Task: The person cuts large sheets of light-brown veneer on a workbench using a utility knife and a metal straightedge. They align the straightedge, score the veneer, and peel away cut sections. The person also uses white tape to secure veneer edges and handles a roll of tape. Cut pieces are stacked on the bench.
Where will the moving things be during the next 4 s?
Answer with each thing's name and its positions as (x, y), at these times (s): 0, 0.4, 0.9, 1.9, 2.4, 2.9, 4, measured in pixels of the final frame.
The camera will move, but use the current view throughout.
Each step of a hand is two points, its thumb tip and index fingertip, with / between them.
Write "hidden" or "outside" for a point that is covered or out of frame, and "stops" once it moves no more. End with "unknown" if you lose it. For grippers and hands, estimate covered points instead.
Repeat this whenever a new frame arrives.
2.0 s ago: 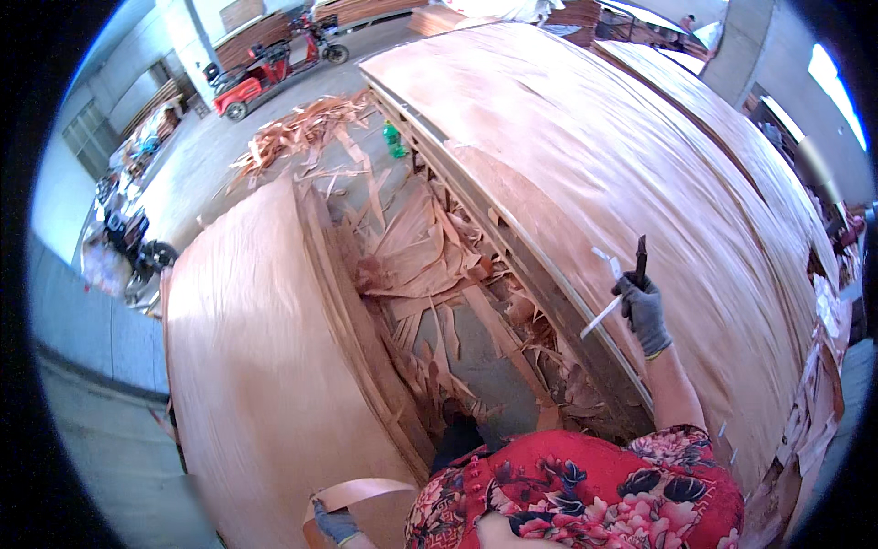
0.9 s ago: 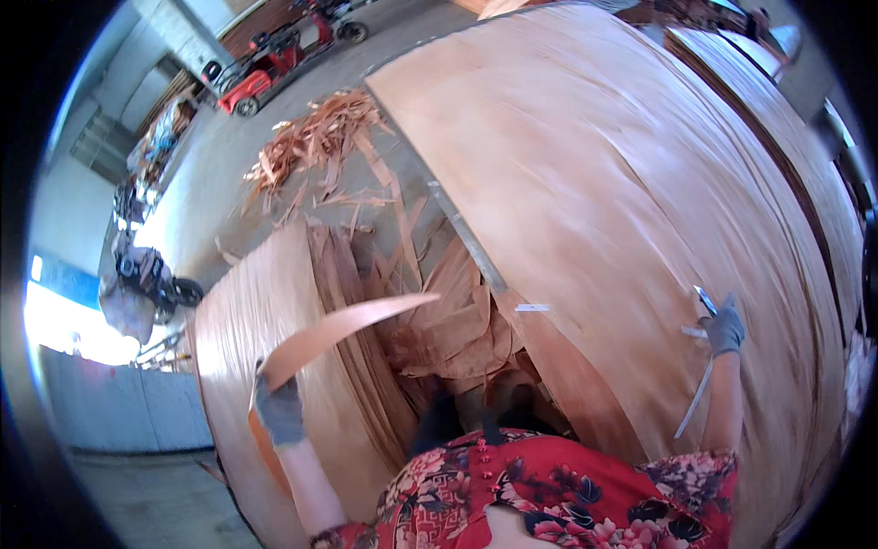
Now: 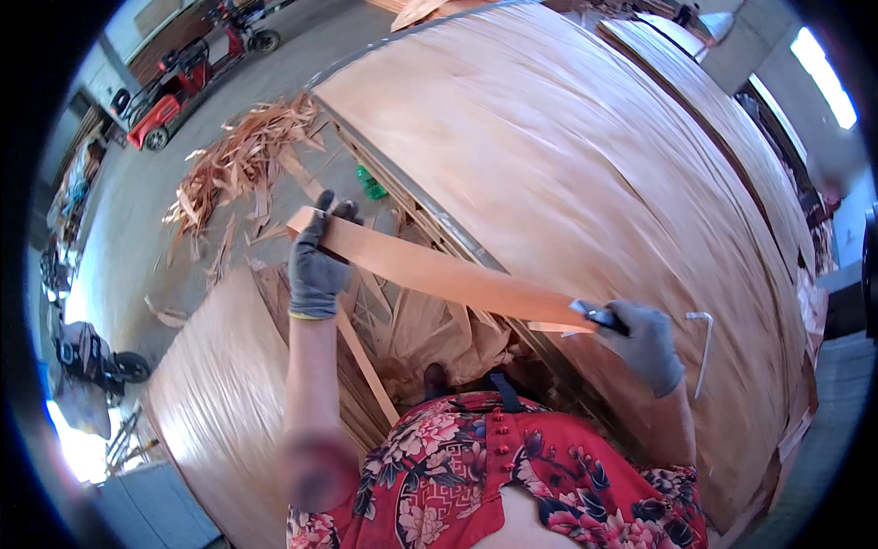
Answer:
black utility knife: (601, 317) (679, 332) (628, 343) (554, 366) (560, 371) (566, 374) (515, 287)
long narrow veneer strip: (446, 276) (520, 257) (508, 249) (478, 268) (485, 272) (487, 278) (446, 230)
left hand: (318, 214)/(333, 194) (359, 175)/(372, 163) (383, 151)/(383, 160) (369, 154)/(370, 150) (366, 160)/(368, 156) (370, 163)/(369, 160) (383, 170)/(372, 158)
right hand: (605, 329)/(611, 315) (679, 336)/(689, 323) (622, 355)/(631, 357) (570, 375)/(571, 367) (569, 384)/(575, 373) (563, 375)/(577, 370) (505, 289)/(519, 306)

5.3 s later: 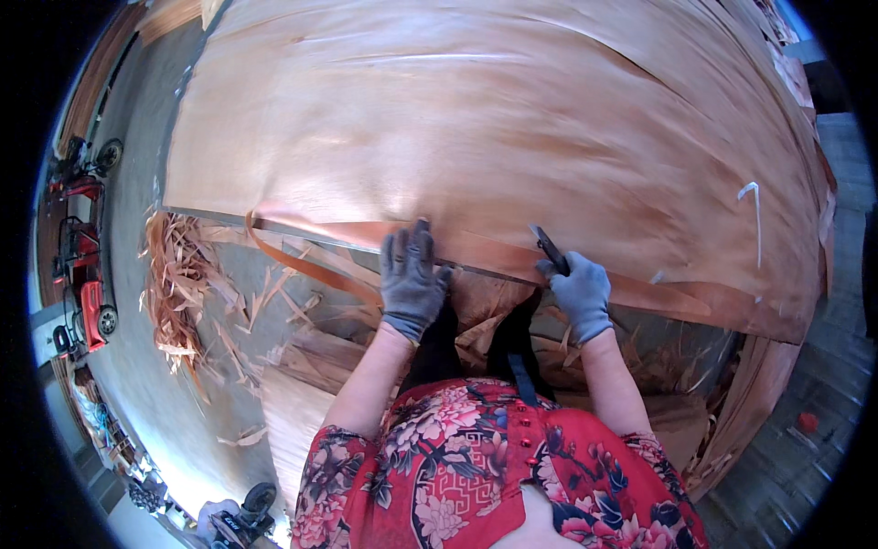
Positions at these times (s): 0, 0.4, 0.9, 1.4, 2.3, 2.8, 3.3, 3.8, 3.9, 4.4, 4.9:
black utility knife: (553, 253) (557, 252) (421, 230) (417, 211) (495, 243) (471, 260) (567, 286) (630, 312) (632, 318) (639, 327) (653, 335)
long narrow veneer strip: (469, 251) (446, 242) (393, 228) (390, 235) (430, 239) (525, 267) (499, 269) (520, 278) (516, 282) (516, 280) (529, 271)
left hand: (449, 267)/(422, 226) (397, 240)/(337, 201) (399, 240)/(320, 212) (401, 239)/(324, 210) (407, 244)/(375, 208) (407, 240)/(380, 204) (398, 238)/(372, 205) (382, 234)/(358, 200) (373, 236)/(350, 204) (378, 237)/(350, 203) (379, 230)/(351, 199)
right hand: (541, 264)/(564, 272) (546, 266)/(567, 274) (415, 239)/(418, 228) (392, 227)/(389, 223) (481, 247)/(480, 236) (461, 254)/(463, 244) (563, 276)/(566, 273) (634, 301)/(637, 298) (637, 307)/(639, 305) (646, 317)/(648, 316) (658, 335)/(660, 332)

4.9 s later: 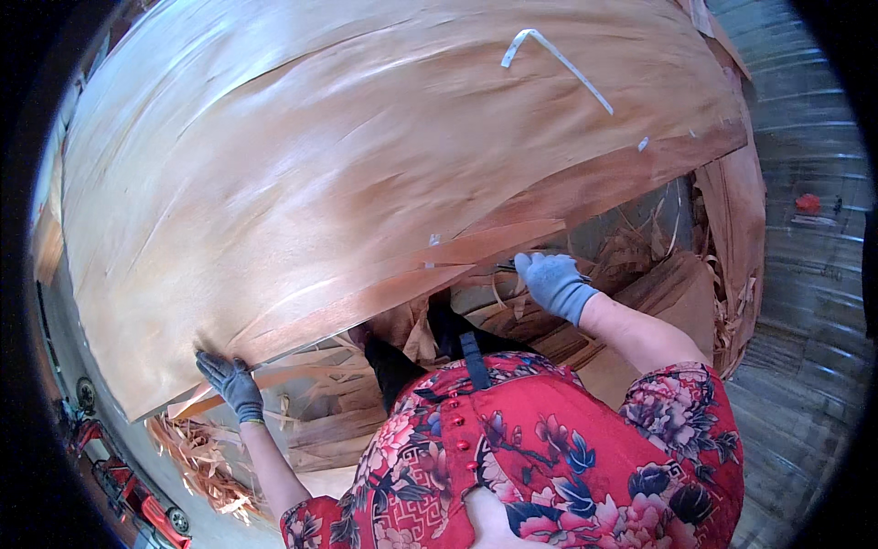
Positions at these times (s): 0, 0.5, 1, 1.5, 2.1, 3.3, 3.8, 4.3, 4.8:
black utility knife: (535, 266) (454, 250) (414, 320) (357, 259) (346, 267) (314, 181) stops
long narrow veneer strip: (357, 302) (331, 316) (311, 326) (326, 321) stops
white tape strip: (565, 60) (565, 60) (565, 60) (565, 60) (565, 60) (506, 57) (581, 67) (514, 303) (443, 316)
left hand: (233, 355)/(200, 351) (237, 349)/(201, 349) (247, 341)/(208, 344) (286, 451)/(285, 451) (300, 305)/(259, 280) (281, 334)/(246, 304) (282, 330)/(246, 303) (287, 312)/(248, 287) (327, 307)/(288, 285)
right hand: (529, 270)/(529, 265) (466, 253)/(453, 235) (408, 335)/(411, 321) (355, 272)/(371, 261) (347, 275)/(362, 264) (507, 61)/(508, 54) (519, 94)/(515, 95) (515, 322)/(515, 321) (446, 326)/(444, 326)

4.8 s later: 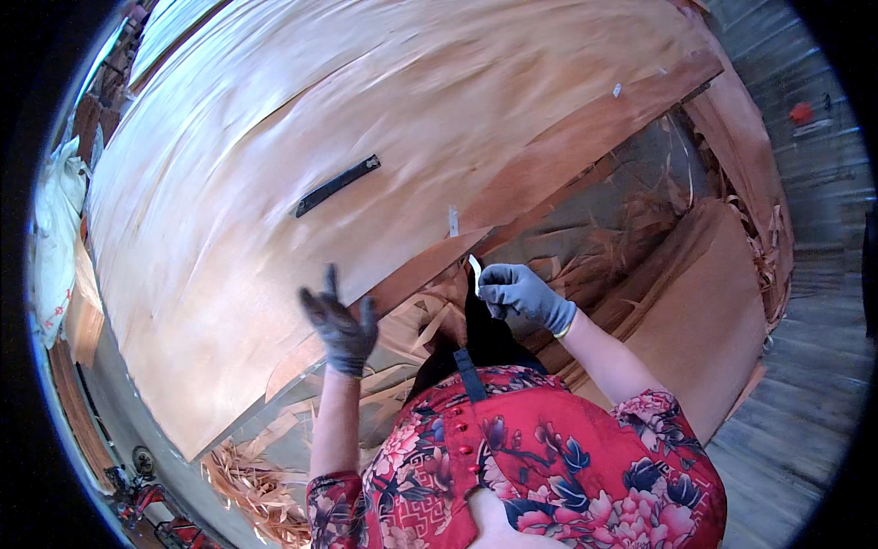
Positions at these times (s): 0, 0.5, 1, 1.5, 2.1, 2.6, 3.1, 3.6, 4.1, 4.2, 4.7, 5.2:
white tape strip: (476, 274) (447, 247) (451, 251) (468, 259) (465, 234) (480, 243) (473, 299) (425, 294) (410, 365) (415, 338) (383, 366) (358, 375)
left hand: (369, 299)/(329, 277) (424, 284)/(429, 250) (439, 283)/(446, 240) (436, 277)/(458, 253) (432, 279)/(446, 246) (455, 270)/(474, 240) (451, 276)/(472, 243) (446, 329)/(417, 284) (305, 397)/(294, 422) (299, 390)/(271, 430) (295, 380)/(277, 410) (287, 374)/(271, 413)
right hand: (483, 289)/(482, 292) (454, 256)/(453, 262) (458, 258)/(458, 264) (467, 260)/(473, 272) (473, 243)/(477, 256) (477, 244)/(485, 255) (477, 306)/(470, 304) (443, 285)/(430, 286) (399, 293)/(409, 313) (394, 265)/(406, 290) (376, 306)/(393, 323) (345, 337)/(362, 342)

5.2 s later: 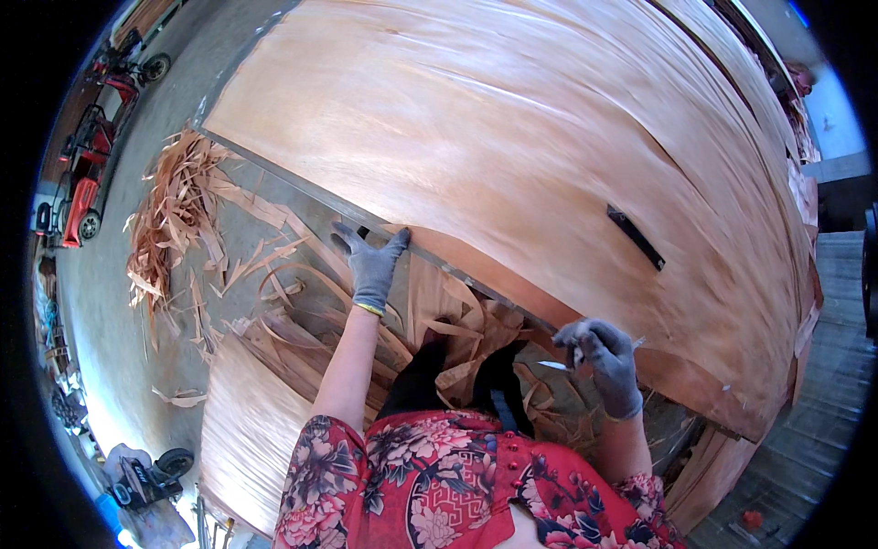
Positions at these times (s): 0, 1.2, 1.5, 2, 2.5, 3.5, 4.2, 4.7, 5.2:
white tape strip: (569, 365) (498, 272) (490, 270) (553, 275) (566, 339) (549, 305) (561, 352) (594, 337) (584, 342)
left hand: (408, 233)/(335, 221) (427, 271)/(414, 229) (424, 196)/(389, 161) (440, 183)/(397, 148) (528, 281)/(541, 237) (549, 282)/(539, 224) (548, 298)/(541, 223) (562, 331)/(600, 285) (566, 351)/(597, 330)
right hand: (582, 330)/(571, 342) (442, 220)/(457, 212) (450, 219)/(462, 222) (603, 240)/(583, 243) (572, 345)/(562, 353) (554, 296)/(551, 313) (513, 340)/(518, 344) (599, 334)/(589, 344) (587, 339)/(585, 349)

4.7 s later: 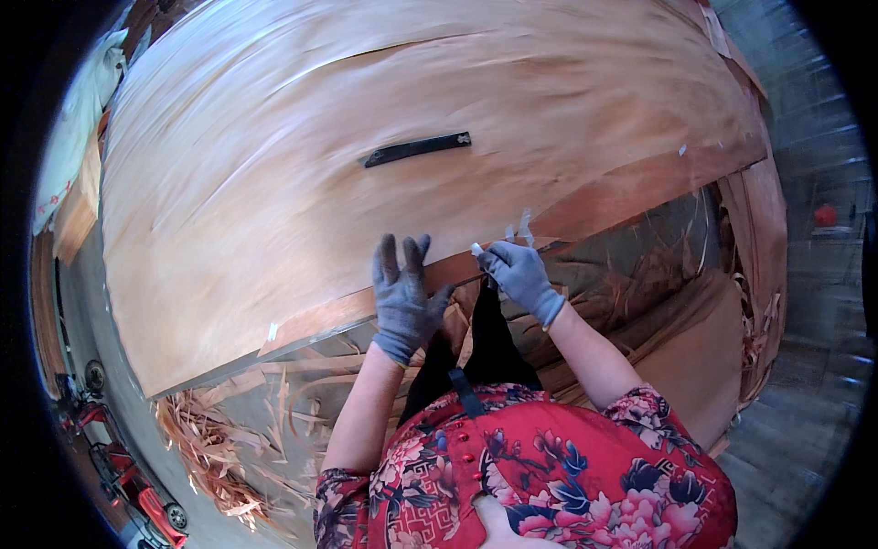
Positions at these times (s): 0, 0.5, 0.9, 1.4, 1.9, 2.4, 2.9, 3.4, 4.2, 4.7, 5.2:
white tape strip: (481, 257) (485, 263) (468, 315) (590, 257) (605, 204) (601, 229) (588, 255) (608, 180) (365, 73) (363, 75) (389, 64)
left hand: (442, 286)/(407, 236) (473, 289)/(478, 248) (469, 286)/(477, 248) (475, 275)/(459, 219) (574, 199)/(577, 156) (582, 212)/(597, 179) (605, 209)/(612, 182) (532, 170)/(529, 131) (368, 87)/(322, 56) (345, 87)/(287, 76) (363, 46)/(326, 23)
right hand: (479, 253)/(486, 263) (483, 261)/(495, 266) (470, 313)/(471, 312) (597, 266)/(592, 265) (607, 181)/(607, 196) (600, 190)/(603, 201) (595, 218)/(591, 228) (611, 159)/(608, 167) (369, 66)/(381, 67) (370, 64)/(386, 59) (393, 54)/(401, 63)

